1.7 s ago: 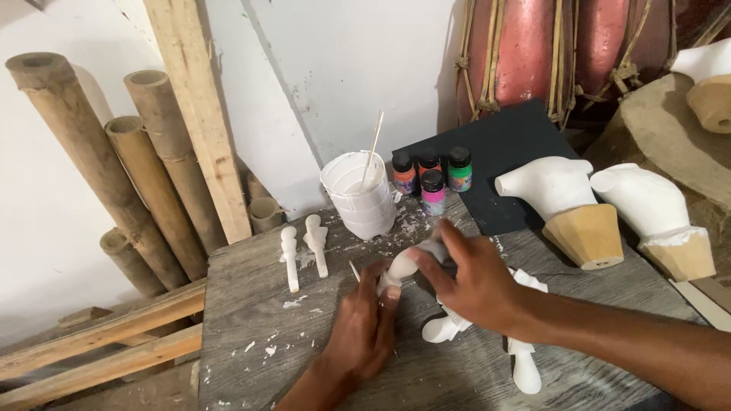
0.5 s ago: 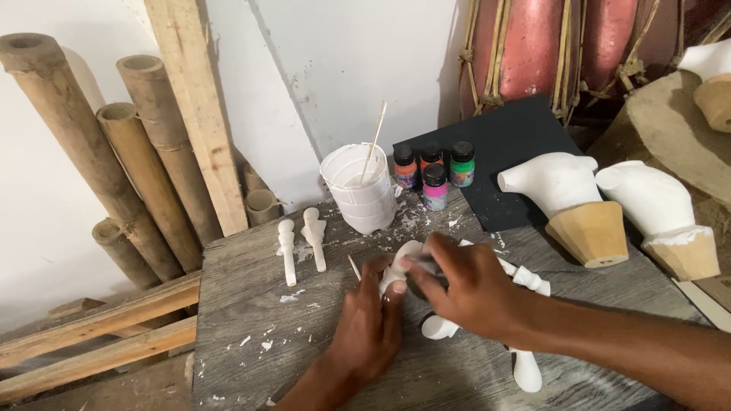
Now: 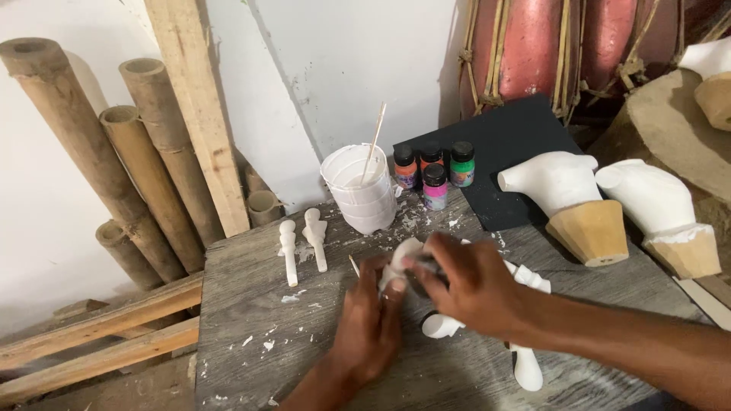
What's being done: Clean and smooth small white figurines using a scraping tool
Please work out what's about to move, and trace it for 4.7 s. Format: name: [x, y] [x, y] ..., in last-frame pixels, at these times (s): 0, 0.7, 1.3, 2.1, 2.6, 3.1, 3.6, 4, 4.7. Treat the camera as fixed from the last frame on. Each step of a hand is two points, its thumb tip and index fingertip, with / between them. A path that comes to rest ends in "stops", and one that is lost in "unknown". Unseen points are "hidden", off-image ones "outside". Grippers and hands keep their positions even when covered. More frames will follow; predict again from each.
left hand: [399, 280]/[400, 266] [400, 282]/[404, 267] [403, 284]/[411, 276] [400, 281]/[411, 275] [401, 279]/[413, 275] [401, 284]/[414, 269] [403, 286]/[412, 271] stops
right hand: [410, 279]/[421, 260] [410, 268]/[435, 267] [415, 277]/[418, 268] [401, 278]/[422, 272] [411, 265]/[430, 262] [414, 267]/[433, 263] [416, 260]/[445, 259] [418, 262]/[445, 257] [413, 275]/[442, 272]

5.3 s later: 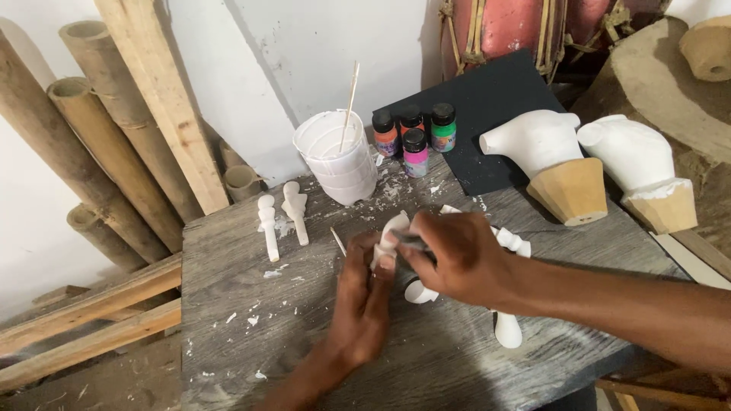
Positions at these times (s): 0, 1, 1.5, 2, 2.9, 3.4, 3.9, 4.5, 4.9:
small white carved figurine piece: [385, 249] [385, 262] [383, 265] [388, 260] [396, 267] [394, 264] [392, 265] [388, 252] [382, 250]
folded grey sandpaper: [411, 241] [404, 250] [402, 254] [404, 251] [405, 254] [427, 203] [422, 223] [424, 215] [417, 230]
left hand: [385, 258]/[394, 242] [377, 255]/[394, 260] [374, 252]/[382, 297] [375, 250]/[387, 294] [386, 253]/[397, 300] [381, 256]/[412, 270] [386, 250]/[400, 288] [396, 259]/[397, 245] [388, 254]/[398, 253]
right hand: [395, 245]/[410, 237] [396, 254]/[416, 248] [403, 267]/[413, 248] [397, 261]/[410, 245] [398, 259]/[416, 253] [406, 211]/[426, 199] [393, 233]/[415, 240] [400, 219]/[412, 224] [391, 248]/[384, 202]

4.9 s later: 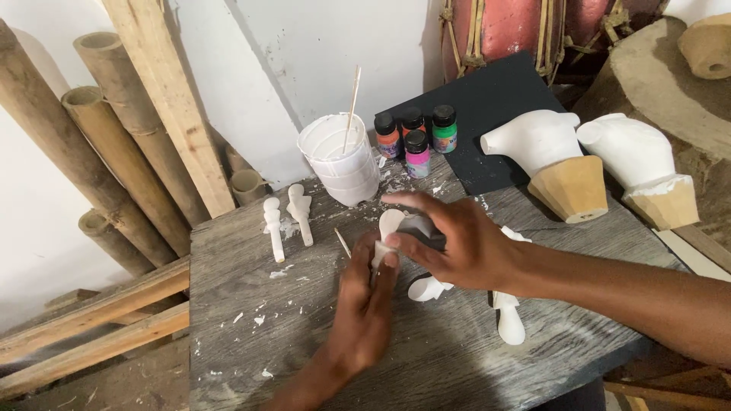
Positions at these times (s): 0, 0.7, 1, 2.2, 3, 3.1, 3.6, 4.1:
small white carved figurine piece: [384, 247] [384, 246] [389, 247] [397, 260] [391, 259] [395, 261] [389, 259] [396, 260]
left hand: [389, 251]/[399, 250] [392, 254]/[393, 270] [393, 255]/[400, 257] [408, 269]/[421, 274] [399, 269]/[388, 247] [404, 270]/[393, 250] [396, 268]/[389, 248] [404, 272]/[392, 242]
right hand: [392, 244]/[385, 200] [388, 249]/[390, 210] [395, 237]/[393, 210] [403, 217]/[429, 236] [397, 237]/[399, 223] [403, 227]/[408, 223] [388, 251]/[394, 212] [401, 228]/[409, 232]

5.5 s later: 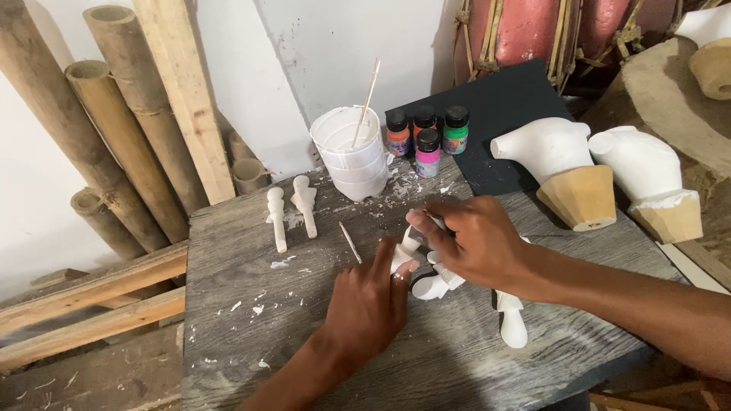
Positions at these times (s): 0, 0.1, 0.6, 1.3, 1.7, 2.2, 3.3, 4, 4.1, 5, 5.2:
left hand: [410, 268]/[405, 253] [410, 265]/[404, 242] [407, 264]/[403, 236] [410, 265]/[403, 242] [405, 265]/[401, 240] [409, 265]/[400, 249] [404, 264]/[397, 243] [410, 269]/[400, 245] [410, 268]/[400, 243] [411, 268]/[404, 253] [406, 269]/[395, 251]
right hand: [416, 218]/[433, 231] [416, 222]/[422, 228] [413, 228]/[413, 228] [413, 225]/[425, 227] [412, 224]/[412, 224] [414, 219]/[437, 232] [400, 242]/[408, 220] [415, 222]/[418, 226] [414, 225]/[415, 223] [415, 226]/[417, 221] [399, 246]/[416, 228]

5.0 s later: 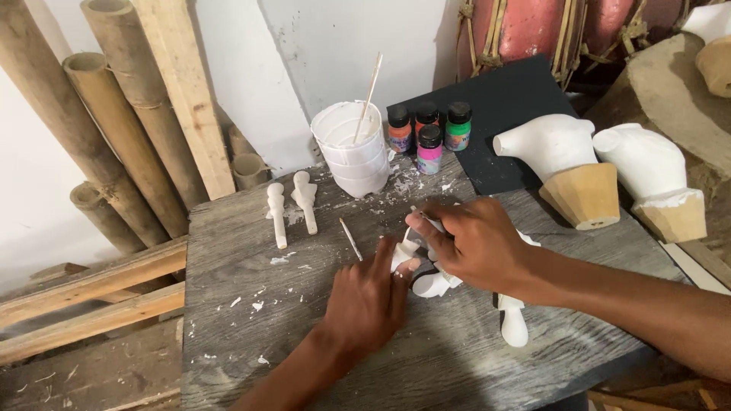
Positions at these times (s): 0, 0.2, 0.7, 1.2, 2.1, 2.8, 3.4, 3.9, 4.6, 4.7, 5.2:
small white carved figurine piece: [403, 253] [399, 256] [398, 257] [400, 252] [396, 253] [400, 252] [398, 247] [388, 240] stops
left hand: [412, 266]/[405, 250] [407, 266]/[396, 248] [407, 264]/[399, 251] [410, 262]/[399, 234] [406, 262]/[393, 235] [409, 264]/[399, 246] [406, 260]/[394, 239] [401, 250]/[385, 226] [386, 247]/[390, 232] [389, 249]/[389, 235] [395, 251]/[385, 245]
right hand: [417, 223]/[419, 218] [400, 243]/[418, 225] [399, 244]/[409, 210] [414, 218]/[430, 232] [404, 239]/[409, 217] [413, 232]/[413, 225] [422, 213]/[417, 212] [421, 211]/[419, 204] [408, 237]/[416, 220] [412, 234]/[408, 222] [410, 236]/[418, 235]

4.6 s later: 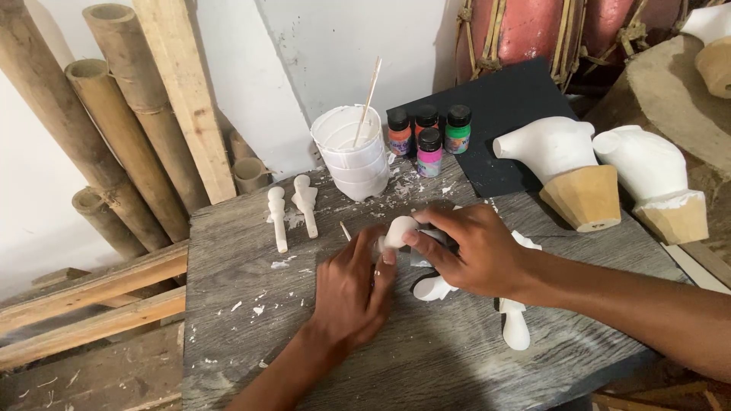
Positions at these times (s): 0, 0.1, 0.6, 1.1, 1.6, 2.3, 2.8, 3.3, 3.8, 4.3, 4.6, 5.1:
folded grey sandpaper: [434, 236] [435, 238] [438, 238] [445, 236] [416, 227] [413, 230] [414, 246] stops
left hand: [387, 251]/[390, 235] [390, 253]/[389, 239] [395, 255]/[386, 249] [386, 267]/[386, 245] [380, 246]/[376, 224] [386, 248]/[376, 224] [390, 249]/[380, 232] stops
right hand: [409, 240]/[416, 223] [412, 238]/[409, 225] [411, 239]/[419, 239] [431, 234]/[449, 242] [420, 230]/[424, 221] [417, 228]/[411, 223] [407, 249]/[404, 244] [411, 232]/[406, 235] [413, 238]/[408, 239] [405, 249]/[414, 243] [413, 235]/[414, 237] [412, 237]/[413, 240]

